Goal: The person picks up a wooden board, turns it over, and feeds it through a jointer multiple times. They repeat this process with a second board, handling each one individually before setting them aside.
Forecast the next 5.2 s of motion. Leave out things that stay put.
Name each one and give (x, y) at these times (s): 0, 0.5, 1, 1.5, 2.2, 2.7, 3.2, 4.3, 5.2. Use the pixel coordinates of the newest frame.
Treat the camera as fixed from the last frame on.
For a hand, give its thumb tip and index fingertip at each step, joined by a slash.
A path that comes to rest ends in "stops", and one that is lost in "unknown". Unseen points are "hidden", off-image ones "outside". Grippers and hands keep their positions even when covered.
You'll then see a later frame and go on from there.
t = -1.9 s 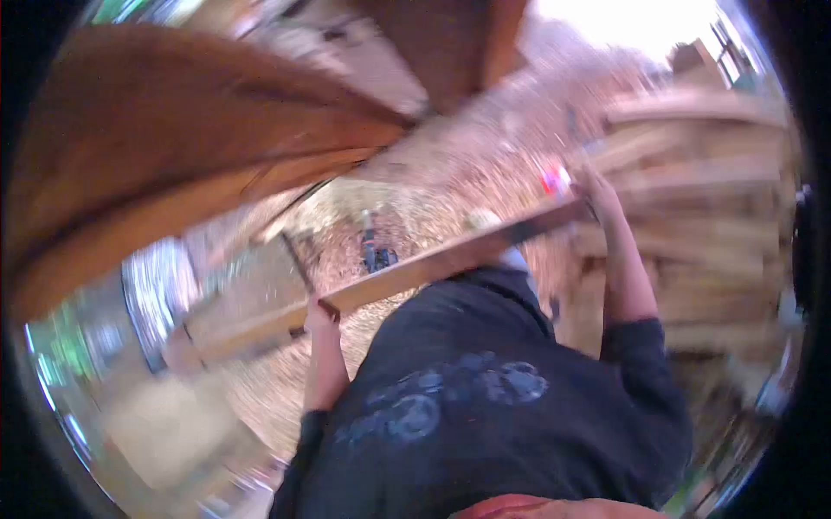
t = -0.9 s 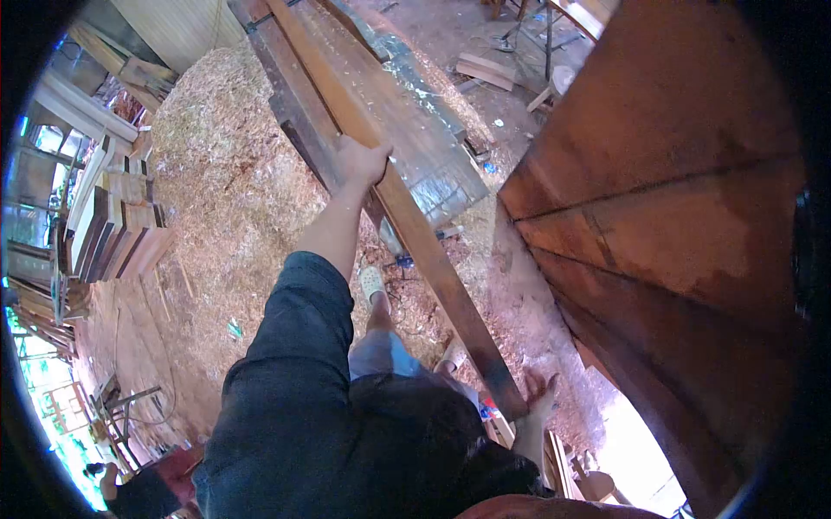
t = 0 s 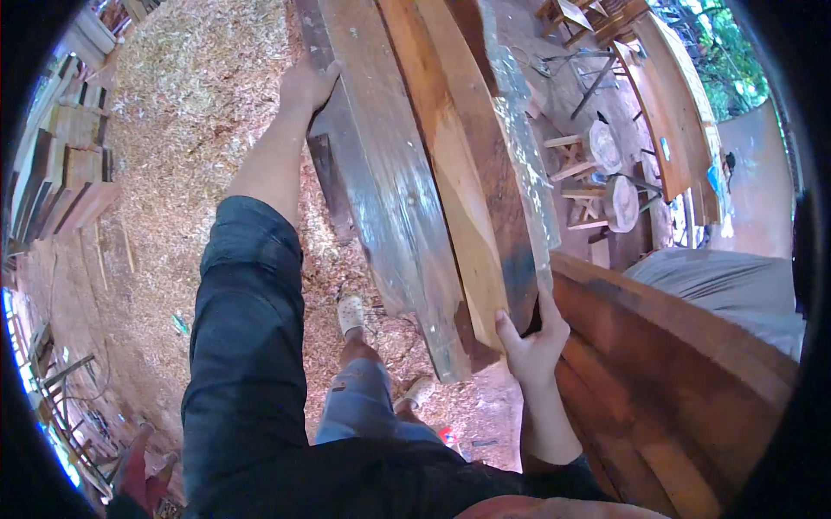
long brown wooden board: (448, 117) (405, 18) outside outside outside outside outside (521, 361) (486, 181)
left hand: (338, 67)/(309, 64) (338, 56)/(313, 72) (336, 59)/(310, 69) (339, 62)/(307, 59) (342, 66)/(304, 59) (339, 57)/(303, 54) (322, 60)/(290, 45) (543, 376)/(507, 344) (485, 49)/(439, 26)
right hand: (509, 313)/(531, 278) (444, 75)/(472, 65) outside outside outside outside (390, 43)/(431, 7) outside/(517, 518) (506, 469)/(524, 452)

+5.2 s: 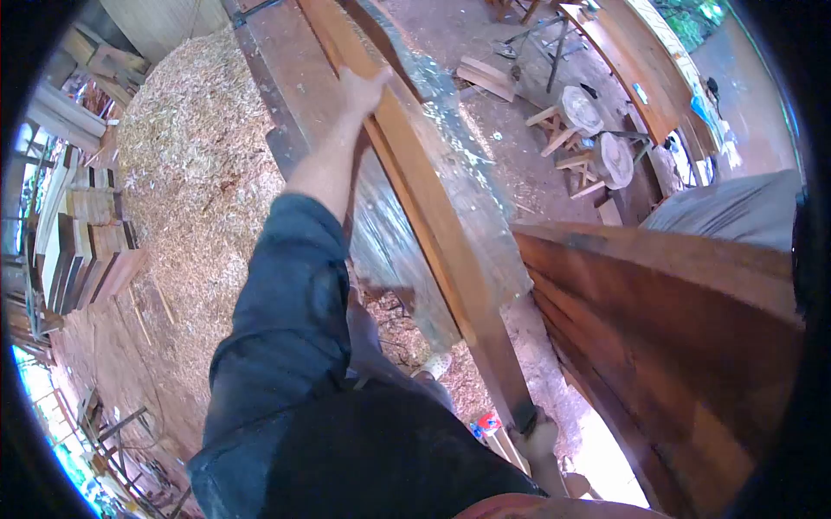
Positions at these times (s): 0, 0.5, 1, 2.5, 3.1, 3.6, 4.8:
long brown wooden board: (409, 175) (340, 52) outside (353, 137) (310, 39) (304, 21) (415, 207)
left hand: (390, 73)/(355, 66) (275, 61)/(254, 72) (274, 57)/(249, 68) (286, 114)/(270, 103) (291, 60)/(285, 48) (288, 54)/(284, 43) (345, 112)/(340, 116)
right hand: (514, 428)/(529, 410) (395, 178)/(418, 149) (308, 19)/(327, 7) (454, 372)/(474, 348) (346, 56)/(348, 40) (321, 13)/(326, 4) (515, 443)/(531, 430)

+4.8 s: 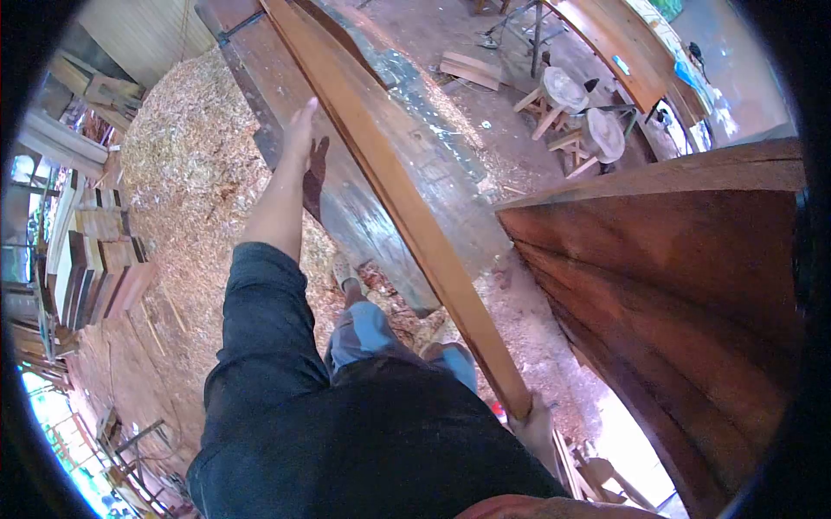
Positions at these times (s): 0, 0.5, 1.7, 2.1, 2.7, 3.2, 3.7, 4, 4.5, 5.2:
long brown wooden board: (387, 182) (423, 188) (411, 117) (401, 117) (385, 92) (372, 74) (368, 64) (358, 53) (330, 29) (319, 22)
left hand: (313, 102)/(312, 109) (399, 126)/(388, 122) (367, 49)/(368, 55) (361, 48)/(361, 53) (351, 41)/(353, 48) (341, 27)/(341, 34) (324, 12)/(328, 21) (314, 3)/(316, 10) outside (325, 17)/(327, 28)
right hand: (510, 412)/(526, 398) (554, 439)/(569, 419) (565, 344)/(561, 338) (561, 342)/(563, 339) (550, 346)/(555, 319) (538, 317)/(544, 293) (503, 269)/(526, 251) (481, 232)/(506, 214) (444, 180)/(470, 166) (398, 120)/(428, 99)

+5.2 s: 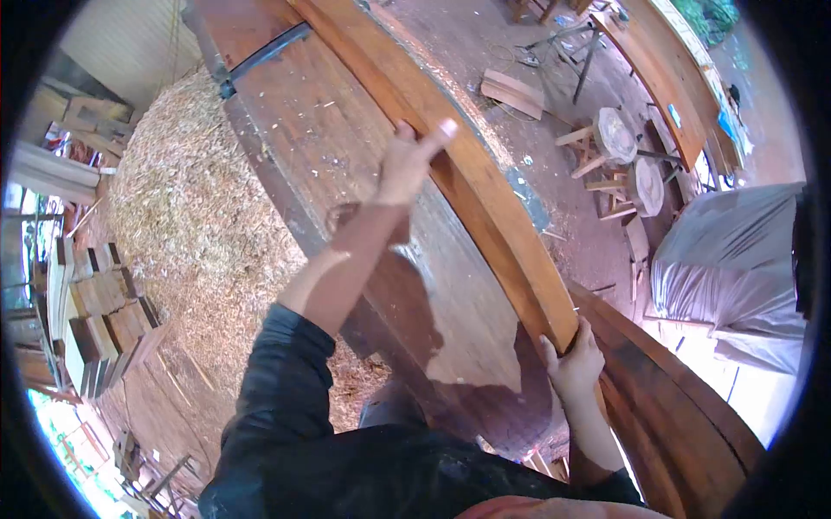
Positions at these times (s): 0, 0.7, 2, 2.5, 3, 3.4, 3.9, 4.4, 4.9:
long brown wooden board: (422, 117) (428, 120) (483, 226) (531, 290) (530, 278) (530, 279) (535, 288) (533, 286) (527, 279)
left hand: (438, 116)/(425, 120) (413, 81)/(398, 97) (403, 75)/(414, 93) (496, 244)/(460, 224) (533, 224)/(514, 226) (532, 226)/(509, 224) (540, 240)/(516, 234) (536, 236)/(511, 231) (534, 232)/(519, 223)
right hand: (544, 341)/(581, 316) (521, 290)/(558, 259) (444, 273)/(458, 231) outside outside outside outside outside (550, 485)/(574, 481)

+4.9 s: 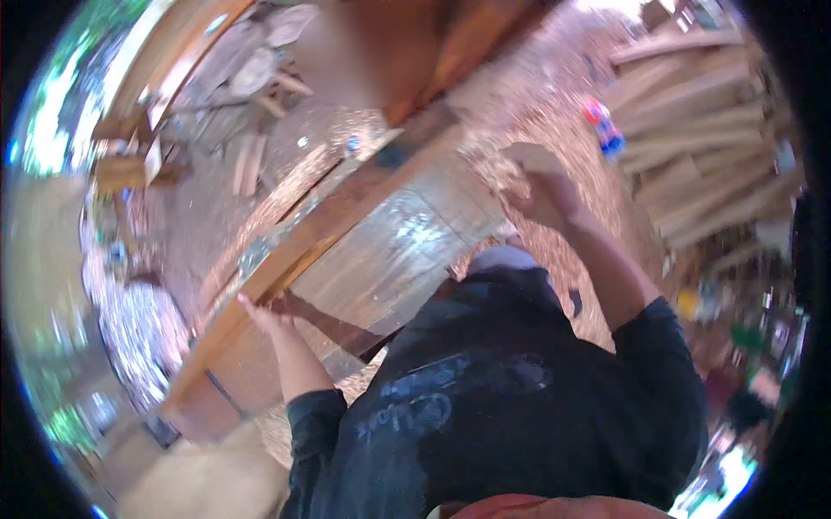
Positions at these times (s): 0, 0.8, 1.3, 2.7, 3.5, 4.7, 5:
long brown wooden board: (288, 259) (251, 301) (238, 323) (207, 361) (202, 362) (222, 354) (212, 371)
left hand: (237, 297)/(250, 283) (242, 299)/(252, 298) (223, 323)/(235, 319) (205, 348)/(218, 347) (196, 363)/(207, 363) (257, 393)/(253, 405) (254, 394)/(250, 403)
right hand: (504, 197)/(503, 156) (409, 173)/(376, 148) (369, 205)/(338, 182) (244, 323)/(222, 307) (213, 358)/(201, 344) (211, 363)/(197, 357) (203, 371)/(189, 368)

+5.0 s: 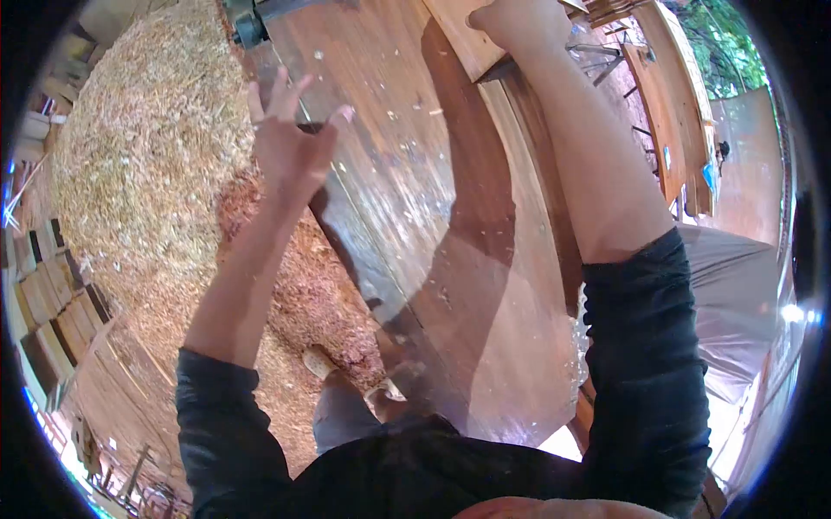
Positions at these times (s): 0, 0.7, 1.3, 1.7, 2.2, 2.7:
long brown wooden board: (465, 29) outside outside outside outside outside
left hand: (347, 111)/(312, 77) (340, 115)/(321, 87) stops
right hand: (489, 13)/outside outside outside outside outside outside

